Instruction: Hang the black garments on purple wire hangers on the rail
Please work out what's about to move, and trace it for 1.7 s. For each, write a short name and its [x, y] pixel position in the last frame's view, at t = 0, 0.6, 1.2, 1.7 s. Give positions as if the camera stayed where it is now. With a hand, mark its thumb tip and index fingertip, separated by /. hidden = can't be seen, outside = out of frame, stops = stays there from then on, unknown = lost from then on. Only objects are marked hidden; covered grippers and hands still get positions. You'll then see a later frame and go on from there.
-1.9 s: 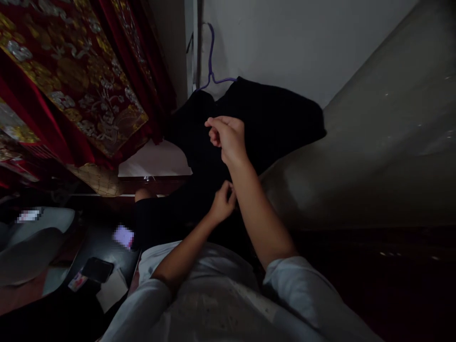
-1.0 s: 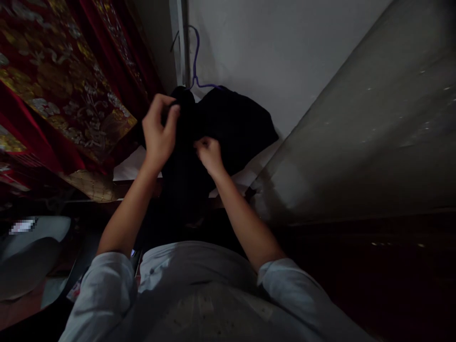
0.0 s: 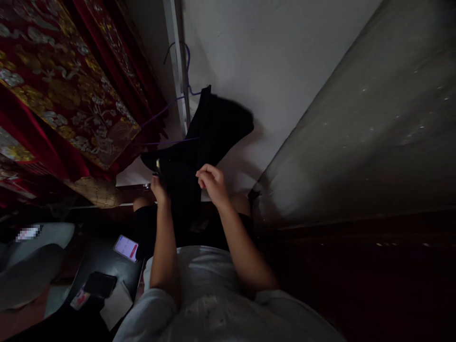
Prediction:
black garment: [192, 157] [194, 194] [199, 177] [198, 170]
purple wire hanger: [187, 95] [187, 95] [187, 95] [210, 87]
left hand: [158, 170]/[162, 175] [198, 171]/[201, 171] [185, 180]/[177, 190] [164, 166]/[156, 171]
right hand: [198, 172]/[200, 177] [191, 179]/[188, 172] [201, 121]/[199, 127] [224, 124]/[236, 129]

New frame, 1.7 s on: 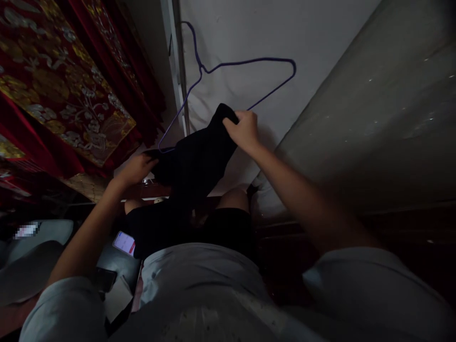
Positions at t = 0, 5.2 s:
black garment: [196, 166] [193, 149]
purple wire hanger: [205, 76] [175, 87]
left hand: [161, 163]/[153, 168] [171, 160]/[176, 157]
right hand: [222, 118]/[235, 124] [242, 123]/[234, 124]

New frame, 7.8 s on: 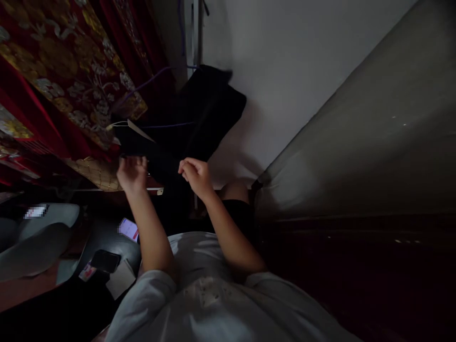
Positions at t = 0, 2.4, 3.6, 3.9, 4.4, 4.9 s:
black garment: [187, 138] [202, 156] [211, 139] [202, 132] [203, 124] [198, 198]
purple wire hanger: [182, 66] [207, 65] [185, 68] [188, 66] [141, 68] [193, 134]
left hand: [121, 150]/[131, 152] [150, 152]/[147, 151] [169, 77]/[169, 82] [154, 89]/[151, 100] [157, 61]/[157, 79] [223, 144]/[221, 142]
right hand: [181, 160]/[182, 173] [240, 111]/[253, 116] unknown

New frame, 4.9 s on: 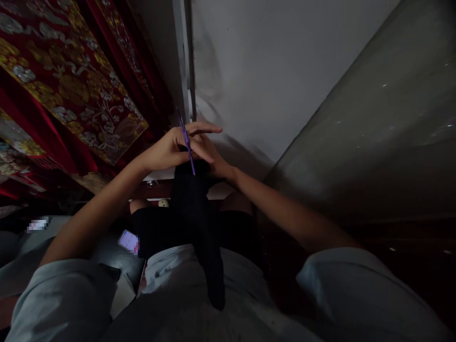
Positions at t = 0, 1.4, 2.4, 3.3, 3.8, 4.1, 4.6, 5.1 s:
black garment: [196, 209] [177, 153] [189, 150] [193, 164] [183, 142] [194, 156] [193, 195] [204, 184]
purple wire hanger: [189, 150] [193, 94] stops
left hand: [214, 160]/[214, 157] [156, 164]/[150, 161] [195, 192]/[198, 184] [194, 115]/[196, 112] [121, 101]/[124, 108] [154, 156]/[157, 154] [189, 166]/[188, 168] [190, 179]/[186, 191]
right hand: [182, 159]/[177, 135] [191, 172]/[192, 170] [193, 179]/[195, 185] [200, 111]/[207, 124] [193, 153]/[195, 160] [202, 168]/[203, 173] [189, 183]/[189, 176] [207, 147]/[202, 145]

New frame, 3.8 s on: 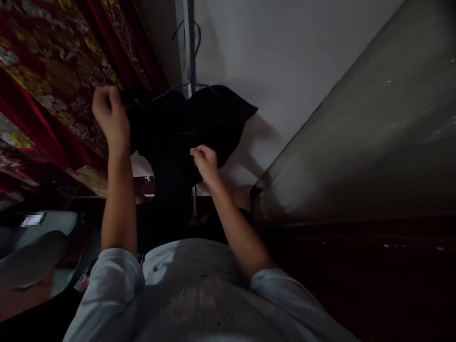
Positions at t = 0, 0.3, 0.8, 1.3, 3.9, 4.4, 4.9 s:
black garment: [182, 138] [192, 152] [191, 192] [202, 181] [221, 115] [148, 192] [180, 135]
purple wire hanger: [192, 82] [192, 82] [192, 82] [192, 82] [207, 10] [131, 150] [182, 35]
left hand: [116, 93]/[120, 100] [152, 152]/[154, 150] [187, 162]/[186, 165] [188, 176]/[184, 188] [147, 66]/[161, 61] [137, 162]/[147, 153] [144, 115]/[142, 99]
right hand: [191, 149]/[193, 156] [200, 164]/[202, 170] [187, 180]/[187, 173] [206, 143]/[200, 141] unknown

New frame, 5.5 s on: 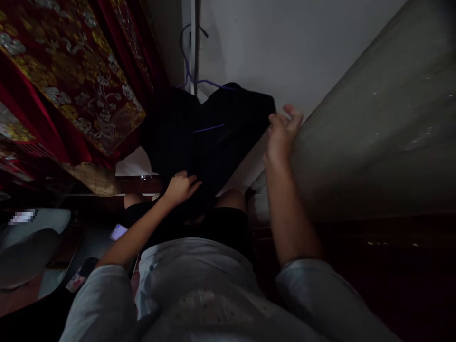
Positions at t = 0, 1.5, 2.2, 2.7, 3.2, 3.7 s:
black garment: [196, 143] [186, 147] [188, 152] [190, 144] [198, 182] [213, 188]
left hand: [198, 182]/[193, 183] [198, 188]/[200, 189] [197, 96]/[190, 103] [146, 162]/[162, 162] [191, 169]/[193, 168] [203, 187]/[202, 187]

